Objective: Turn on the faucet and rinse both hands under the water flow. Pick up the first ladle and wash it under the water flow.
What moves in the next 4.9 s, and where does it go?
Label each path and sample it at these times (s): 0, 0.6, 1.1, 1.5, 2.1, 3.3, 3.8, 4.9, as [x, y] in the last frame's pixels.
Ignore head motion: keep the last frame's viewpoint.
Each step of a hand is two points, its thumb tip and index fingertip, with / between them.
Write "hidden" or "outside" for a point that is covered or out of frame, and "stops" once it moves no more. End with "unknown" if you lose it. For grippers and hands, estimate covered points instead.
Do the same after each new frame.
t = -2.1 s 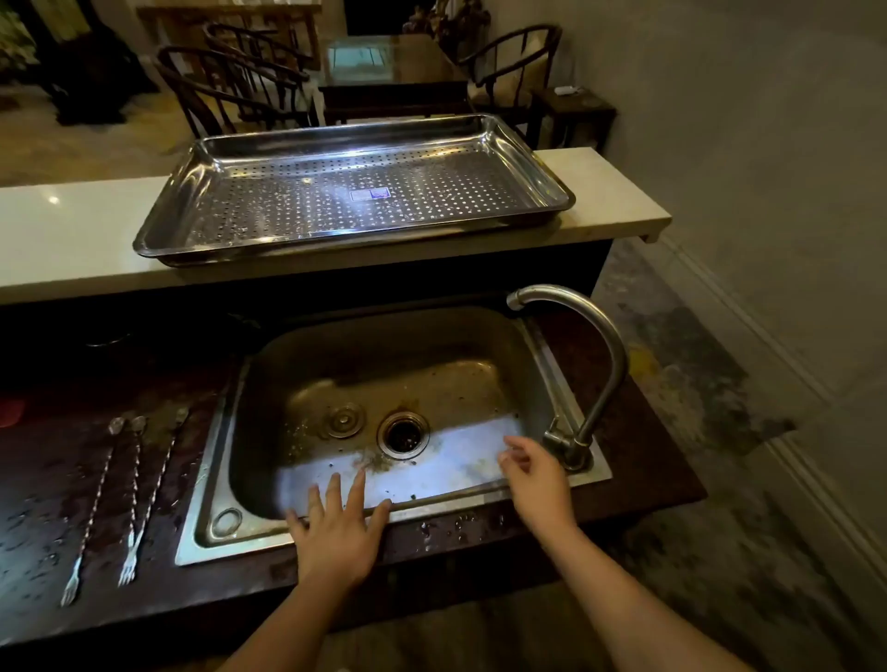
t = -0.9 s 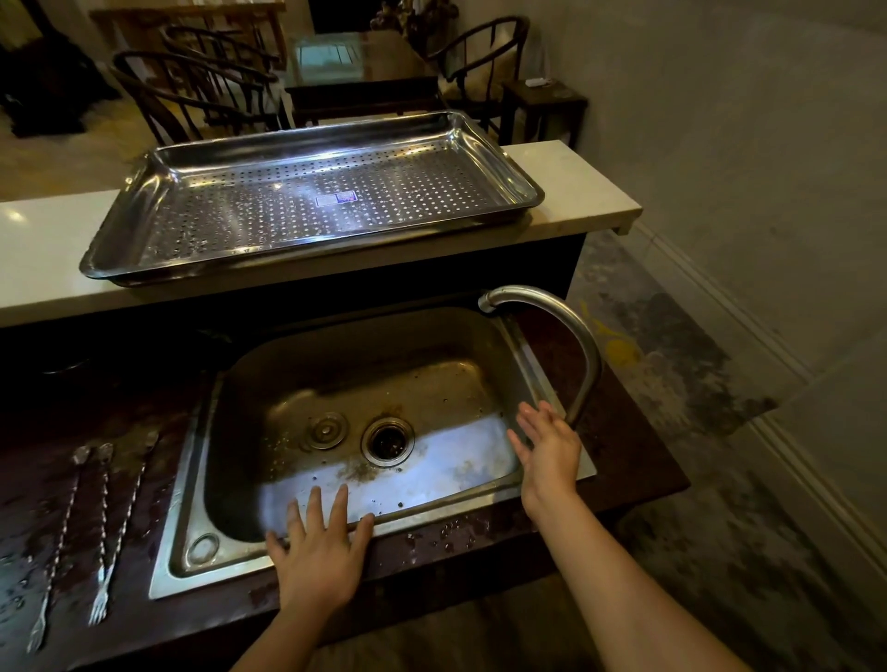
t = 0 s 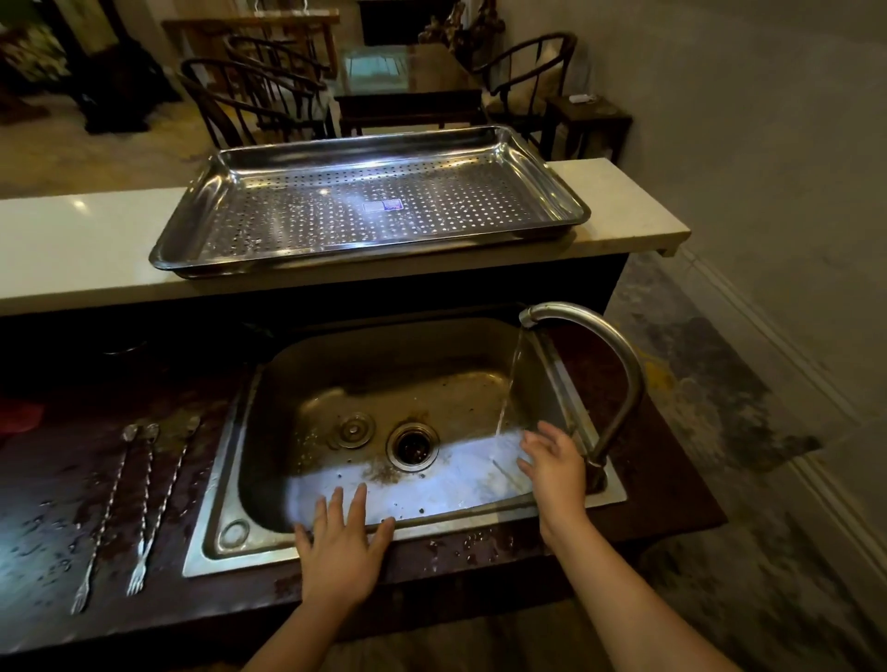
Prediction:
twisted steel bar spoon with fork end: [165, 502] [165, 502] [165, 502] [166, 462] [170, 454] [358, 505] [361, 512] [359, 413]
left hand: [387, 514]/[360, 480] [327, 522]/[321, 503] [186, 492]/[190, 494] [146, 495]/[158, 492] [154, 495]/[160, 498] [331, 512]/[354, 491] [344, 519]/[349, 522] [350, 419]/[359, 421]
right hand: [527, 439]/[533, 424] [411, 483]/[406, 488] [415, 475]/[413, 487] [415, 472]/[412, 480] [411, 480]/[406, 484] [368, 516]/[362, 523] [370, 520]/[368, 493] [388, 409]/[402, 391]

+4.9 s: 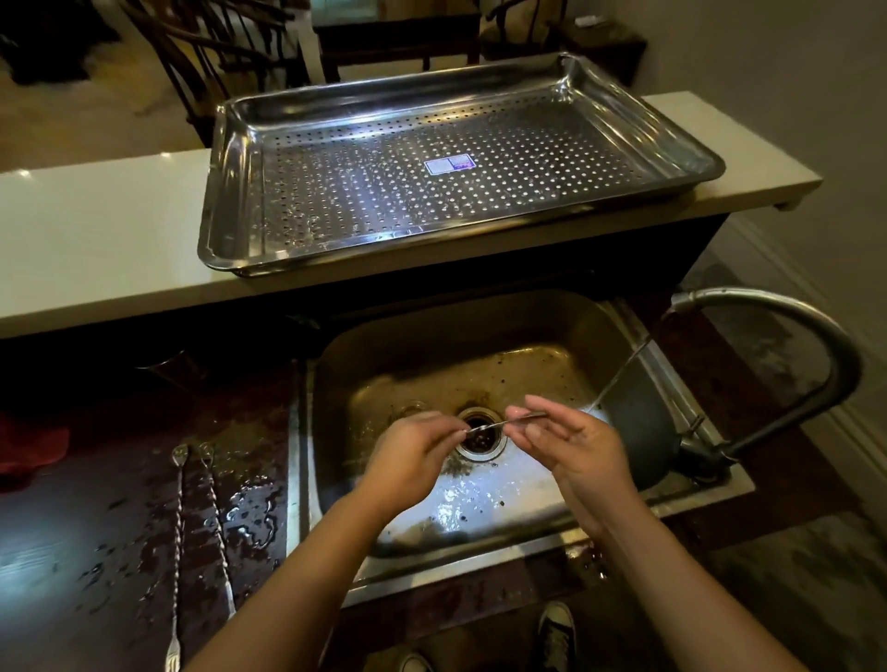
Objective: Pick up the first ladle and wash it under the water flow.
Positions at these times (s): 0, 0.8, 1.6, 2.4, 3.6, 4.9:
twisted steel bar spoon with fork end: [480, 428] [528, 401] [539, 421] [564, 411] [578, 406] [581, 402]
left hand: [464, 433]/[470, 432] [509, 409]/[519, 414] [522, 426]/[526, 437] [549, 414]/[555, 428] [561, 410]/[568, 423] [565, 405]/[574, 413]
right hand: [528, 427]/[525, 398] [556, 383]/[559, 368] [569, 400]/[568, 390] [606, 384]/[603, 381] [613, 376]/[604, 382] [612, 372]/[605, 371]

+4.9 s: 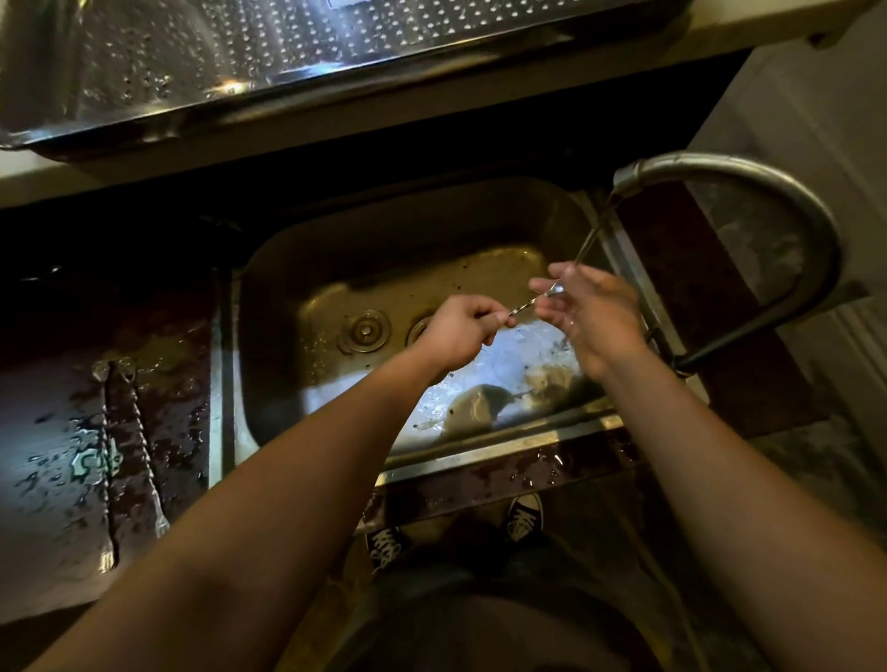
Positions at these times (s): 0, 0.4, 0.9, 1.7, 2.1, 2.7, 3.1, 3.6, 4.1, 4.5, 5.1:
twisted steel bar spoon with fork end: [517, 310] [515, 309] [523, 299] [527, 284] [533, 307] [550, 254] [502, 238] [494, 275] [523, 276] [553, 286] [559, 279]
left hand: [502, 313]/[512, 323] [502, 314]/[514, 325] [514, 305]/[519, 319] [523, 291]/[528, 306] [552, 281]/[556, 266] [532, 242]/[538, 240] [445, 208]/[453, 203] [435, 279]/[439, 271] [480, 300]/[486, 298] [520, 310]/[523, 316] [507, 312]/[514, 307]
right hand: [556, 274]/[550, 273] [562, 274]/[550, 273] [566, 259]/[554, 265] [536, 274]/[533, 270] [562, 258]/[553, 263] [548, 256]/[530, 247] [540, 243]/[544, 279] [536, 259]/[533, 268] [566, 246]/[548, 259] [601, 229]/[581, 250] [564, 268]/[567, 269]

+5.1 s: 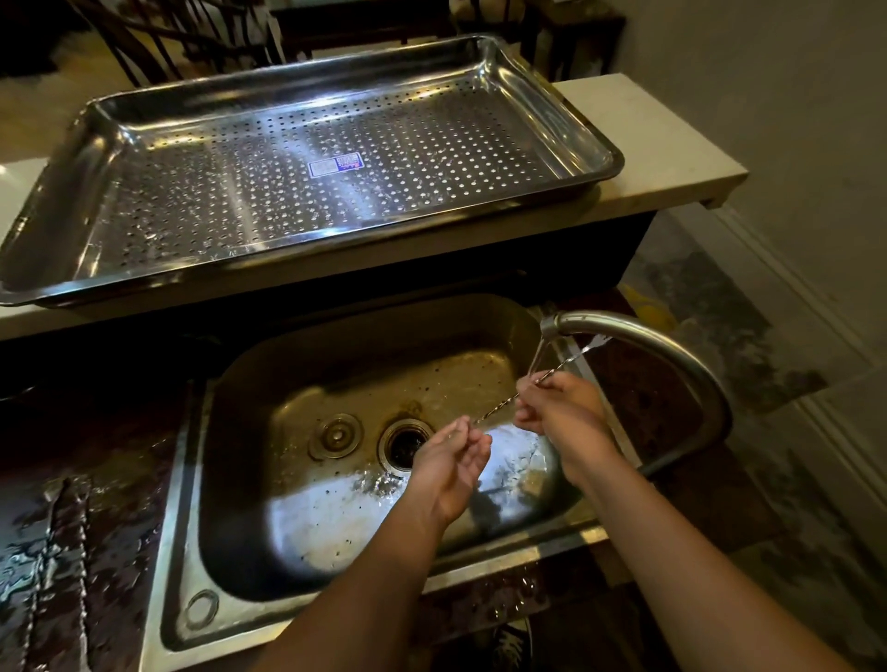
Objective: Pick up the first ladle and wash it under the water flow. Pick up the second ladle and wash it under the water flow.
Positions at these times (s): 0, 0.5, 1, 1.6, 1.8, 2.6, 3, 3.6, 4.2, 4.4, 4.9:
twisted steel bar spoon with fork end: [510, 400] [474, 411] [416, 467] [332, 480] [312, 494] stops
twisted steel bar spoon with fork end: [83, 575] [83, 575] [83, 575] [83, 575] [83, 575] [83, 575] [71, 548] [84, 549] [158, 527] [229, 507] [347, 503]
left hand: [468, 427]/[475, 421] [410, 433]/[420, 434] [334, 423]/[356, 424] [257, 584]/[269, 569] [260, 576]/[276, 557] [179, 549]/[189, 536] [68, 594]/[69, 583] [85, 584]/[78, 592] [154, 545]/[156, 531] [225, 519]/[231, 509] [341, 513]/[345, 502]
right hand: [517, 387]/[518, 389] [549, 359]/[541, 367] [467, 489]/[469, 499] [335, 505]/[333, 511] [307, 522]/[302, 532] [388, 514]/[393, 531] [388, 513]/[395, 532] [388, 516]/[391, 534] [399, 512]/[393, 526] [404, 508]/[398, 520] [418, 434]/[404, 436]

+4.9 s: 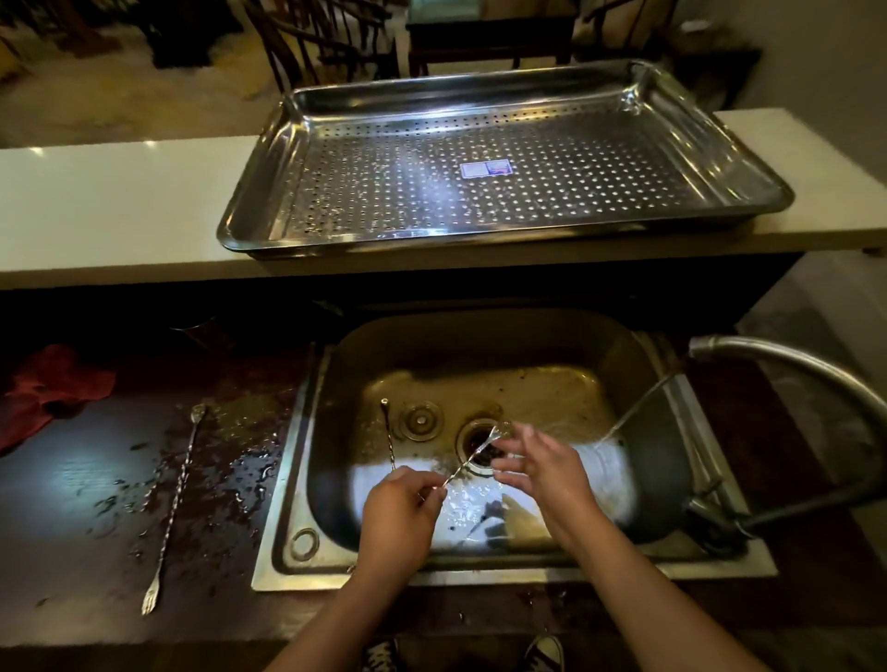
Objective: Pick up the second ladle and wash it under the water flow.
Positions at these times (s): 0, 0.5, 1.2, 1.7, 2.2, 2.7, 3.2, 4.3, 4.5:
twisted steel bar spoon with fork end: [449, 479] [475, 483] [498, 474] [503, 470] [507, 467] [517, 468] [545, 463] [585, 445] [578, 439]
left hand: [444, 487]/[448, 478] [470, 491]/[476, 480] [492, 482]/[497, 474] [493, 481]/[498, 470] [500, 474]/[506, 469] [504, 476]/[515, 477] [542, 466]/[546, 464] [582, 447]/[589, 454] [570, 439]/[580, 452]
right hand: [524, 430]/[509, 430] [526, 431]/[521, 431] [547, 431]/[545, 422] [555, 433]/[550, 426] [560, 427]/[560, 410] [561, 426]/[557, 414] [622, 422]/[619, 419] [645, 399]/[633, 401] [614, 407]/[617, 398]

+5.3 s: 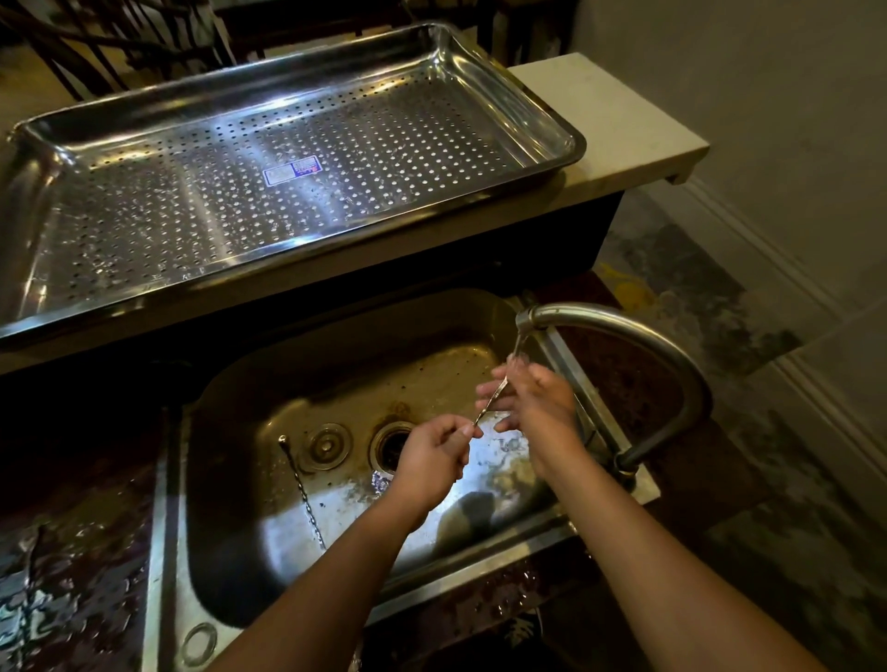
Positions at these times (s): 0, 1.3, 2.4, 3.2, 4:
twisted steel bar spoon with fork end: [477, 421] [493, 405] [437, 380] [457, 388] [443, 392]
left hand: [467, 427]/[478, 440] [497, 391]/[507, 385] [396, 356]/[399, 356] [414, 389]/[422, 392] [474, 373]/[476, 374]
right hand: [510, 360]/[495, 372] [500, 358]/[484, 351] [483, 386]/[481, 401] [497, 360]/[484, 376] [510, 364]/[498, 375]

